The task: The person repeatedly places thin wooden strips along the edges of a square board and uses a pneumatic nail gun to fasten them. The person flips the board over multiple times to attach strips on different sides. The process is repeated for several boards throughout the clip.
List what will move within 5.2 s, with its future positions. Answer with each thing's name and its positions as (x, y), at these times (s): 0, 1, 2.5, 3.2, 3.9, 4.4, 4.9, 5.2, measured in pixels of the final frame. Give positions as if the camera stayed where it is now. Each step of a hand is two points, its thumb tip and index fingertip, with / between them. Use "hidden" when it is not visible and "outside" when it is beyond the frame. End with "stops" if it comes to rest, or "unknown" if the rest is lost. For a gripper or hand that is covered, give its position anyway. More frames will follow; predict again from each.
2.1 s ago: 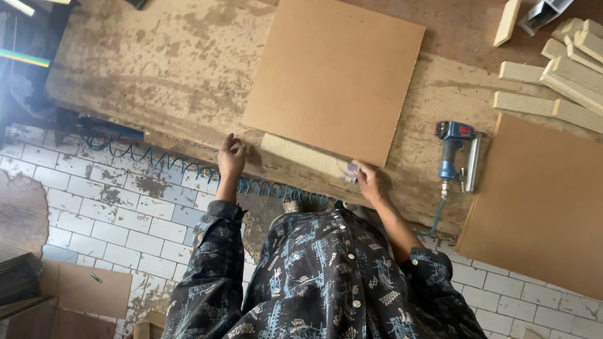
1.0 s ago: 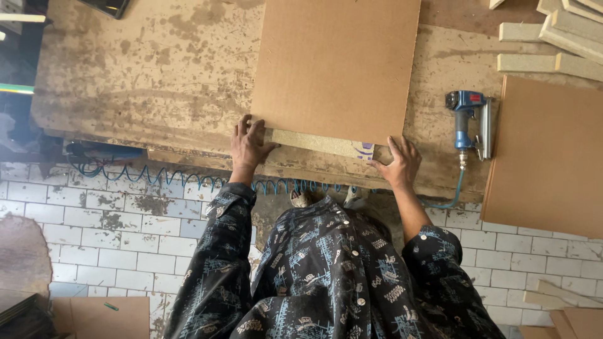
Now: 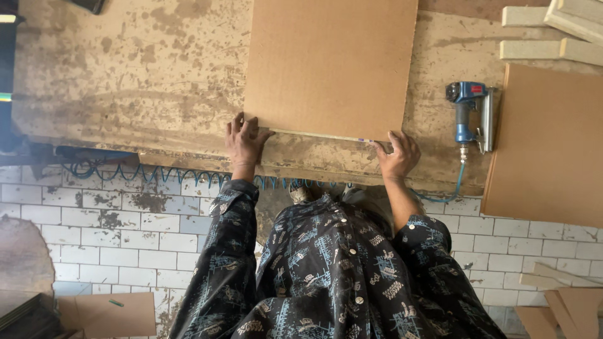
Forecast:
square brown board: (331, 57) (329, 59) (298, 58) (300, 60) (329, 51) (265, 57) outside outside
blue pneumatic nail gun: (469, 113) (469, 113) (277, 133) (351, 121) (491, 105) stops
left hand: (271, 134)/(253, 121) (273, 134)/(268, 121) (290, 142)/(269, 129) (290, 139)/(269, 126) (318, 136)/(290, 125) (275, 122)/(276, 125) outside outside
right hand: (373, 144)/(390, 134) (369, 148)/(387, 136) (314, 143)/(313, 128) (369, 133)/(370, 113) (384, 116)/(401, 105) (348, 105)/(348, 92) (356, 102)/(351, 95) (431, 149)/(431, 142)

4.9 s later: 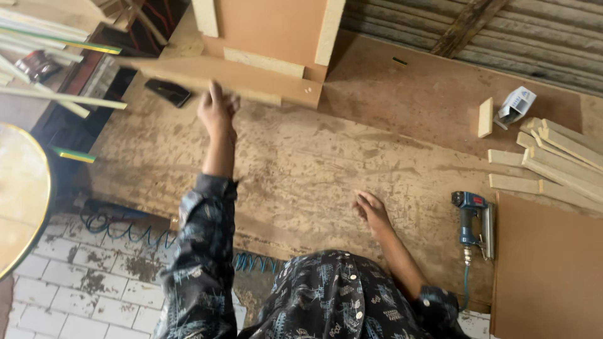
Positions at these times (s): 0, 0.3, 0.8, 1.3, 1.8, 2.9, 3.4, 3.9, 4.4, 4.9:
square brown board: (226, 79) (299, 59) (299, 59) (299, 59) (299, 59) (299, 59) hidden hidden hidden hidden
square brown board: (550, 273) (550, 273) (569, 281) (570, 287) outside (347, 206) (361, 194) (342, 180) (338, 179) (339, 184)
pale wooden strip: hidden hidden hidden hidden hidden hidden hidden (483, 252) (437, 250) (322, 248)
pile of pale wooden strips: (558, 165) (558, 165) (558, 165) (558, 165) hidden (547, 198) (551, 236) (527, 239) stops
left hand: (213, 84)/(222, 95) (298, 40)/(279, 17) (330, 200)/(327, 186) (374, 226)/(371, 211) (454, 244)/(457, 247) (307, 271)/(309, 274) (322, 264)/(320, 264) (304, 234)/(303, 236) (307, 233)/(310, 244) (270, 232)/(265, 226)
right hand: (359, 198)/(356, 192) (422, 252)/(423, 246) (470, 312)/outside outside outside/(544, 328) (541, 172)/(553, 171) (513, 243)/(543, 234) (484, 288)/(516, 280) (454, 292)/(438, 282) (347, 266)/(347, 253)

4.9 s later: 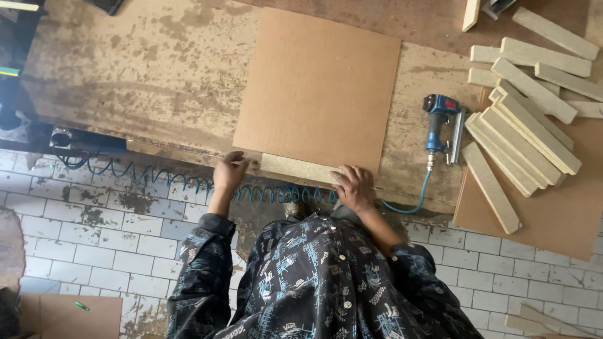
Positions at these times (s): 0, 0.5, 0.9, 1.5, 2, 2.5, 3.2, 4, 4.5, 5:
square brown board: (318, 92) (328, 92) (333, 80) (329, 81) (325, 97) (326, 96) (322, 101) (306, 97) (304, 101) (300, 98)
blue pneumatic nail gun: (441, 124) (441, 124) (441, 124) (441, 124) (441, 124) (441, 124) (441, 124) (365, 170) (327, 175) (366, 162)
pale wooden strip: (306, 170) (308, 171) (316, 164) (321, 161) (317, 166) hidden hidden hidden hidden hidden
left hand: (246, 160)/(240, 153) (254, 137)/(242, 131) (263, 138)/(247, 127) (255, 147)/(247, 136) (264, 165)/(248, 149) (270, 165)/(253, 154) (274, 166)/(262, 153) (299, 176)/(291, 147) stops
right hand: (334, 186)/(332, 173) (341, 186)/(334, 173) (350, 175)/(359, 162) (388, 175)/(395, 157) (365, 176)/(381, 165) (368, 175)/(384, 169) (380, 171)/(399, 164) (369, 184)/(370, 176) (335, 192)/(340, 181) (368, 179)/(379, 171)

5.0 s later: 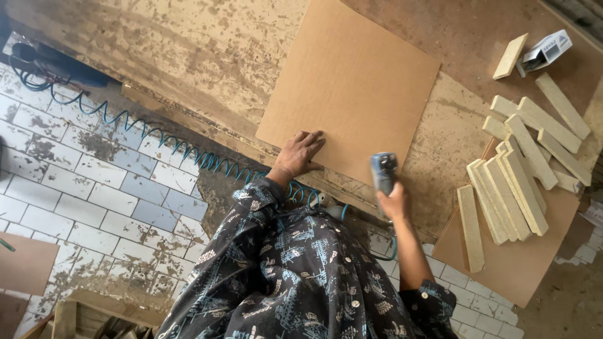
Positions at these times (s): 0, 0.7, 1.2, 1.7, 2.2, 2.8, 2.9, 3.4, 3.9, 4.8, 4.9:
square brown board: (349, 96) (329, 97) (344, 127) (384, 96) (361, 88) (379, 95) (382, 94) (384, 103) (380, 100) (384, 93) (381, 99)
blue pneumatic nail gun: (384, 175) (459, 175) stops
pale wooden strip: (470, 229) (470, 229) (470, 229) (483, 234) (365, 193) (348, 167) (348, 167) (354, 166) (353, 168) hidden hidden
left hand: (321, 170)/(323, 140) (314, 173)/(308, 176) (276, 130)/(277, 129) (299, 115)/(292, 92) (270, 107)/(259, 93) (289, 122)/(281, 101) (296, 133)/(284, 102) (306, 151)/(296, 117) (309, 147)/(292, 123) (304, 146)/(291, 124) (302, 146)/(289, 124)
right hand: (378, 190)/(388, 186) (352, 178)/(355, 176) (418, 201)/(413, 199) (477, 256)/(495, 258) (385, 223)/(388, 211) (378, 202)/(410, 194) (379, 202)/(410, 189) (387, 190)/(412, 185) (388, 190)/(410, 186) (395, 187)/(420, 186) (415, 189)/(443, 187)

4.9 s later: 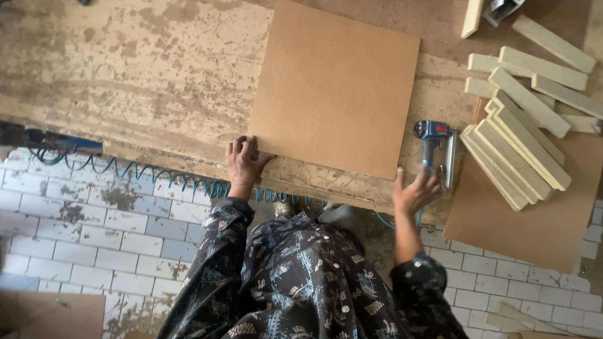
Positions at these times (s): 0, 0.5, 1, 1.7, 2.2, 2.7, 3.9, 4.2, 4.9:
square brown board: (334, 91) (333, 91) (323, 95) (325, 92) (330, 94) (316, 114) (316, 102) (339, 75) (338, 68)
blue pneumatic nail gun: (434, 148) (405, 163) (326, 167) (395, 159) (443, 160) stops
pale wooden strip: hidden hidden hidden hidden hidden hidden (386, 177) (406, 149) (332, 170)
left hand: (272, 156)/(253, 138) (270, 156)/(251, 139) (267, 157)/(248, 140) (267, 156)/(248, 140) (269, 164)/(245, 152) (278, 181)/(271, 175) (240, 136)/(235, 143) (257, 110)/(244, 108) (268, 132)/(257, 120)
right hand: (399, 170)/(425, 162) (395, 171)/(401, 172) (328, 185)/(333, 176) (389, 173)/(404, 165) (375, 164)/(393, 153) (383, 163)/(380, 162) (381, 184)/(382, 175) (392, 157)/(402, 149) (388, 156)/(407, 140)

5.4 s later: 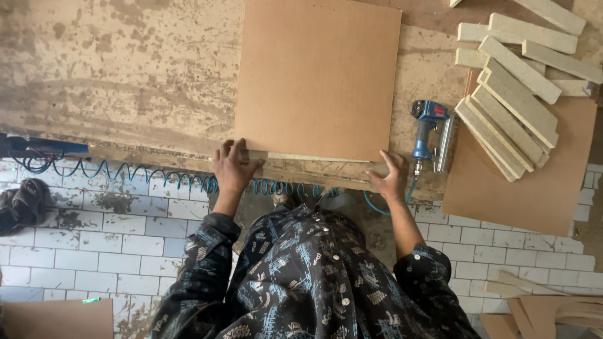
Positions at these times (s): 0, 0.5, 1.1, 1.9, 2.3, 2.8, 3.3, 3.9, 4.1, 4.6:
square brown board: (318, 79) (322, 83) (321, 82) (306, 84) (300, 85) (299, 87) (300, 82) (283, 93) (271, 98) (318, 66)
blue pneumatic nail gun: (431, 130) (431, 130) (431, 130) (424, 130) (316, 160) (337, 163) (400, 138) (424, 138) stops
left hand: (260, 160)/(241, 140) (266, 160)/(245, 144) (268, 159)/(246, 148) (293, 173)/(289, 155) (288, 174)/(285, 158) (289, 174)/(285, 159) (290, 175)/(287, 158) (290, 171)/(286, 172) (281, 175)/(277, 174) (238, 88)/(232, 76)
right hand: (369, 170)/(383, 150) (369, 165)/(383, 153) (368, 167)/(383, 156) (404, 142)/(422, 132) (313, 179)/(317, 172) (333, 179)/(340, 175) (390, 154)/(405, 140) (337, 164)/(340, 161) (324, 172)/(322, 167) (369, 160)/(362, 159)

